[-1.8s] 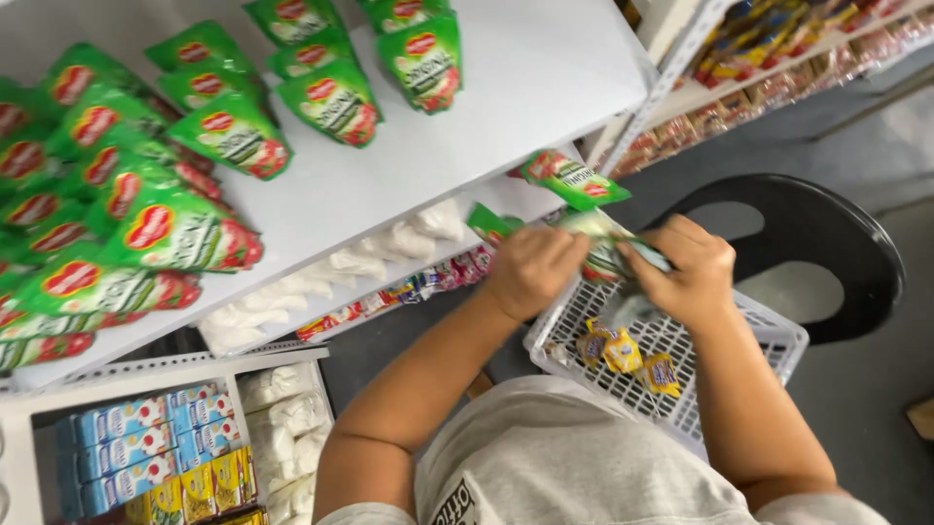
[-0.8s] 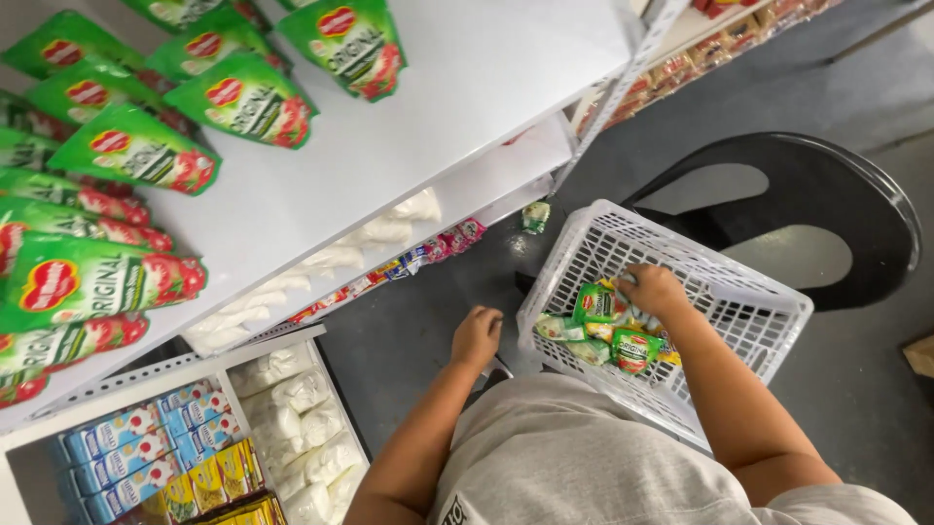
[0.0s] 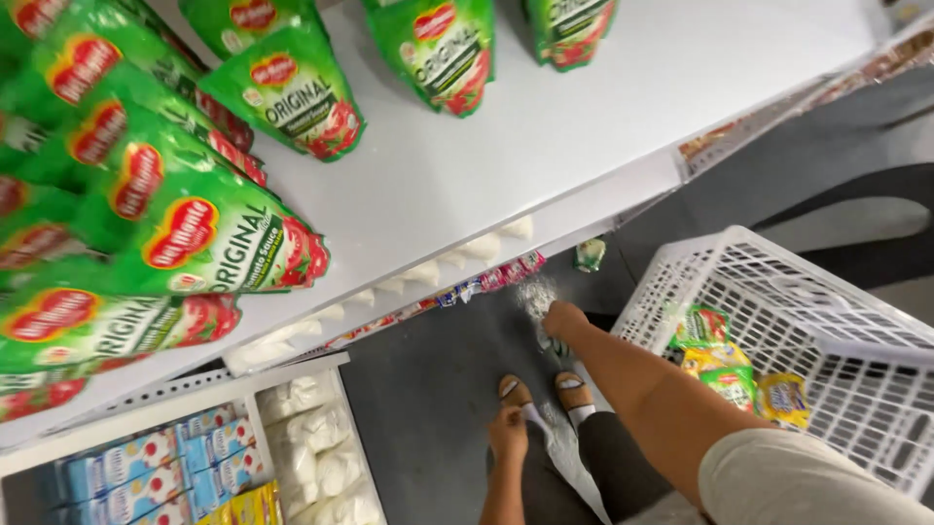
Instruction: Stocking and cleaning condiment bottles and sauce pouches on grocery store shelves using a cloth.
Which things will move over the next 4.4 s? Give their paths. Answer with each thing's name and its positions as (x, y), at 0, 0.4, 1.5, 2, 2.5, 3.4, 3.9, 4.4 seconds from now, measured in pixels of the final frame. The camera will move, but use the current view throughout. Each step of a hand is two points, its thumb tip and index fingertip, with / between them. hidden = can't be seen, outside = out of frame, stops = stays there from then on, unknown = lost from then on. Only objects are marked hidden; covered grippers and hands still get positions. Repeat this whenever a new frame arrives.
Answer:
grey-green cloth: (552, 338) (552, 323) hidden hidden (619, 396) outside outside hidden
small green sauce pouch: (590, 254) (590, 254) (622, 187) (611, 239) (589, 350) (928, 423) stops
bunch of green Del Monte pouches: (572, 29) (572, 29) (572, 29) (572, 29) (572, 29) outside outside (839, 364)
bunch of green Del Monte pouches: (438, 51) (438, 51) (438, 51) (438, 51) (438, 51) (493, 13) (508, 6) (850, 319)
left hand: (524, 408)/(520, 403) (556, 374)/(554, 370) unknown
right hand: (549, 326)/(553, 325) (575, 296)/(587, 290) (601, 239)/(605, 233) (537, 318)/(539, 315) (589, 355)/(608, 352) (694, 5)/outside outside (921, 379)/(926, 375)

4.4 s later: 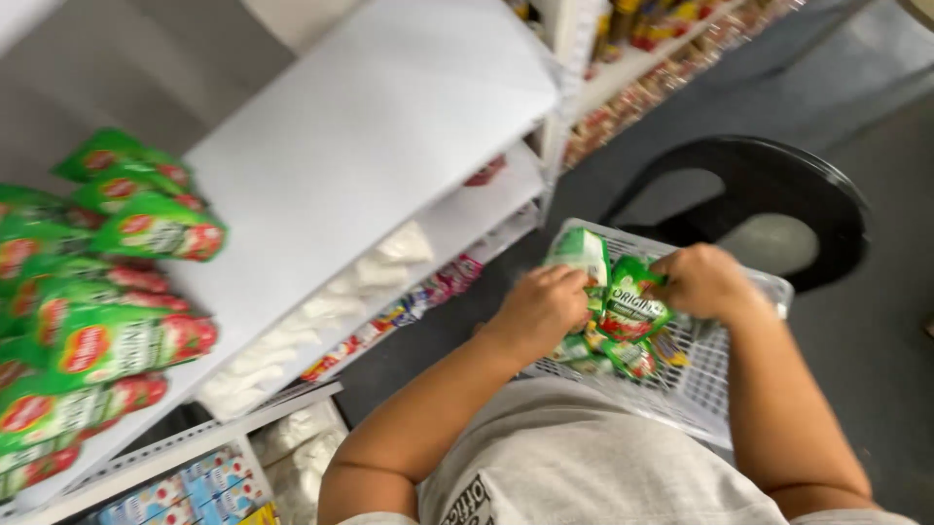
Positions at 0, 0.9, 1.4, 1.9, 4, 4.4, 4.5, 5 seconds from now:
grey-green cloth: hidden hidden hidden hidden (408, 139) (279, 260) (299, 290) (451, 208)
bunch of green Del Monte pouches: (633, 299) (640, 324) hidden hidden hidden hidden hidden hidden
bunch of green Del Monte pouches: (581, 270) (612, 366) hidden hidden hidden hidden hidden hidden
bunch of green Del Monte pouches: (146, 204) (146, 204) (207, 254) (203, 254) hidden hidden hidden hidden
left hand: (591, 316)/(570, 307) (385, 237)/(377, 212) (219, 191)/(128, 162) (192, 176)/(170, 204) unknown
right hand: (652, 296)/(662, 291) (656, 317)/(661, 313) (591, 322)/(594, 314) (603, 316)/(604, 307) (309, 97)/(315, 59) (247, 316)/(222, 295) (288, 347)/(260, 328) (445, 165)/(438, 155)

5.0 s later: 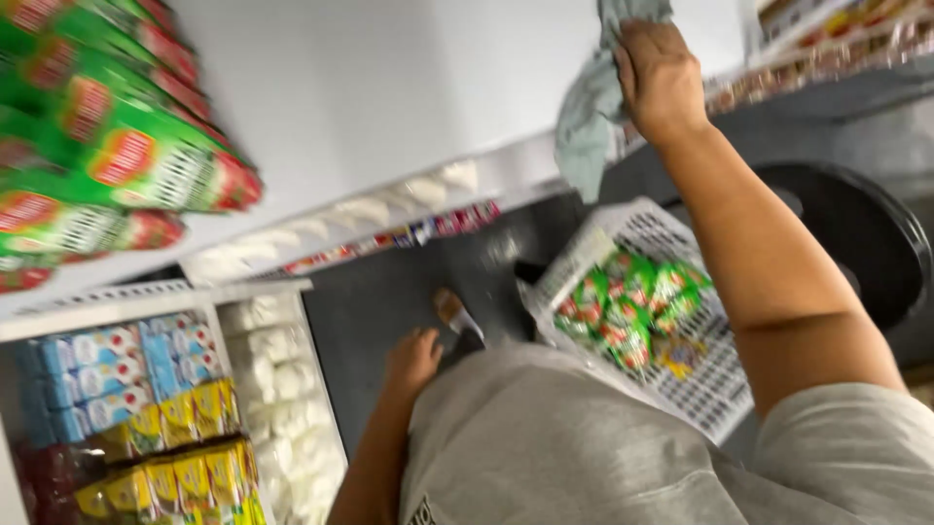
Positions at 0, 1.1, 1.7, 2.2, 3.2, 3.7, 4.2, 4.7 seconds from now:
grey-green cloth: (595, 109) (776, 248) (636, 187) (610, 313) (647, 253) (538, 230) (546, 259) (489, 227)
white plastic basket: (649, 314) (629, 347) (589, 330) (593, 330) (607, 318) stops
black plastic chair: (839, 241) (703, 227) (630, 192) (677, 184) stops
yellow Cheez Whiz pouch: (677, 354) (677, 354) (677, 354) (629, 345) (542, 327) (487, 323) (418, 302) (369, 115)
left hand: (439, 349)/(436, 337) (504, 365)/(505, 342) (488, 386)/(482, 370) (514, 371)/(515, 343) (540, 346)/(528, 307) (519, 327)/(497, 302) (478, 296)/(454, 274) (409, 155)/(375, 123)
right hand: (618, 55)/(616, 39) (794, 210)/(790, 194) (665, 169)/(666, 143) (608, 329)/(617, 306) (681, 279)/(685, 260) (543, 242)/(527, 229) (514, 285)/(511, 252) (456, 186)/(436, 114)

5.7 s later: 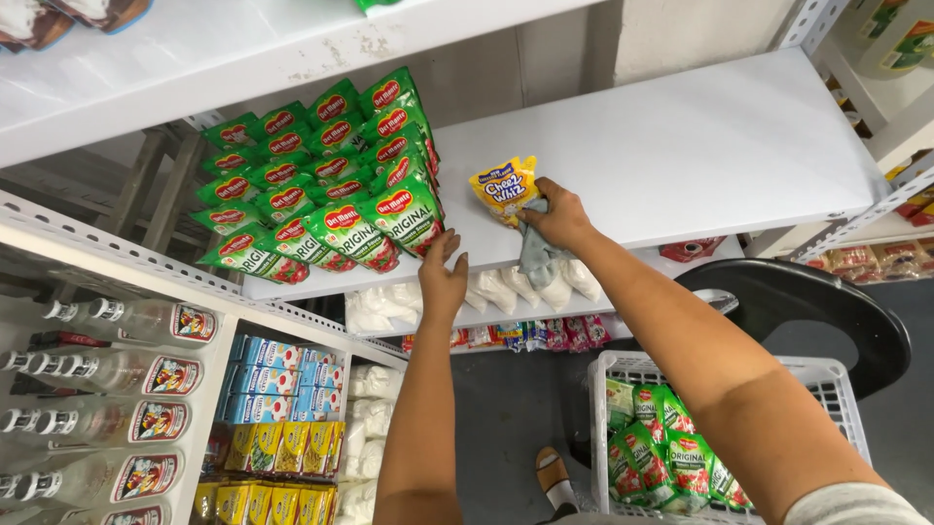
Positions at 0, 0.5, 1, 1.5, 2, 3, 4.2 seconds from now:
grey-green cloth: (540, 260) (610, 335) (724, 473) (702, 479) (689, 463) (626, 440) (634, 355)
yellow Cheez Whiz pouch: hidden hidden hidden hidden (693, 431) (662, 453) (608, 322)
left hand: (466, 256)/(453, 229) (546, 358)/(549, 341) (597, 475)/(609, 457) (595, 484)/(604, 465) (614, 487)/(621, 470) (623, 407)/(627, 393) (617, 371)/(609, 348)
right hand: (519, 215)/(529, 185) (630, 302)/(633, 289) (736, 475)/(753, 453) (712, 440)/(714, 444) (697, 439)/(703, 444) (642, 378)/(629, 361) (642, 377)/(653, 346)

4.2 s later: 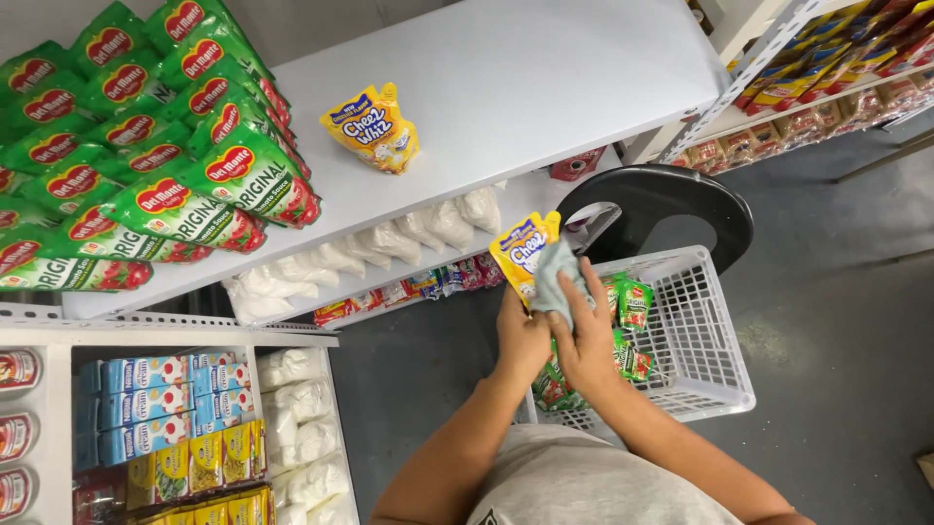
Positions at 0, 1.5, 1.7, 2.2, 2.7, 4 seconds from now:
grey-green cloth: (559, 280) (719, 312) (719, 304) (657, 328) (700, 352) (607, 363)
yellow Cheez Whiz pouch: (372, 130) (372, 130) (372, 130) (446, 94) outside hidden
yellow Cheez Whiz pouch: (527, 254) (646, 80) (664, 71) stops
left hand: (545, 300)/(532, 280) (641, 106)/(633, 69) (492, 162)/(453, 155) (462, 125)/(441, 105) (649, 33)/(631, 15) (556, 390)/(562, 369)
right hand: (570, 300)/(574, 266) (718, 303)/(709, 293) (722, 292)/(714, 285) (659, 317)/(653, 310) (701, 343)/(700, 335) (635, 381)/(631, 382)

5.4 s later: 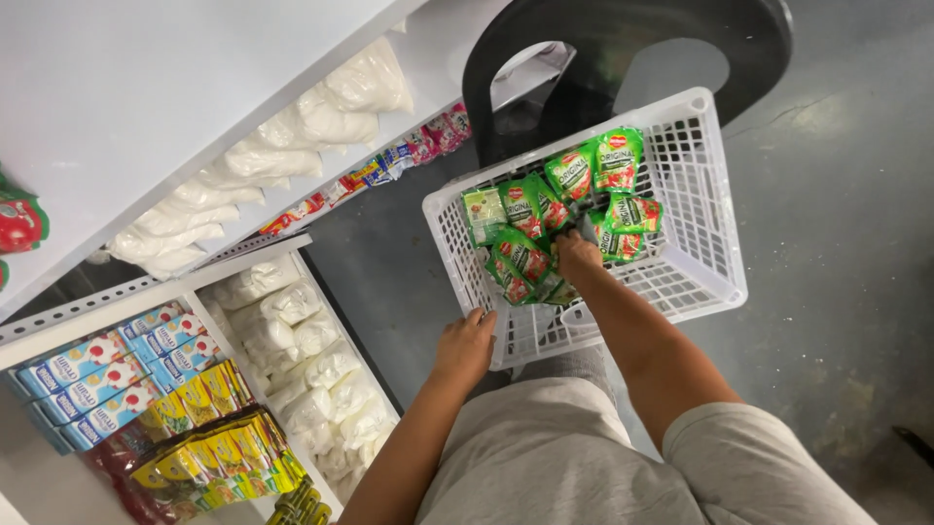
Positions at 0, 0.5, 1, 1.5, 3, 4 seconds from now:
grey-green cloth: (581, 230) (549, 278) (528, 267) (541, 322) (635, 295) (647, 232)
yellow Cheez Whiz pouch: hidden (532, 316) (491, 266) (470, 313) outside hidden
left hand: (491, 340)/(492, 317) (512, 260)/(535, 267) (513, 273)/(500, 256) (480, 319)/(472, 299) outside (462, 66)/(458, 56)
right hand: (563, 262)/(558, 243) (561, 328)/(540, 311) (518, 296)/(518, 251) (534, 265)/(530, 268) (632, 264)/(631, 242) (634, 244)/(648, 220)

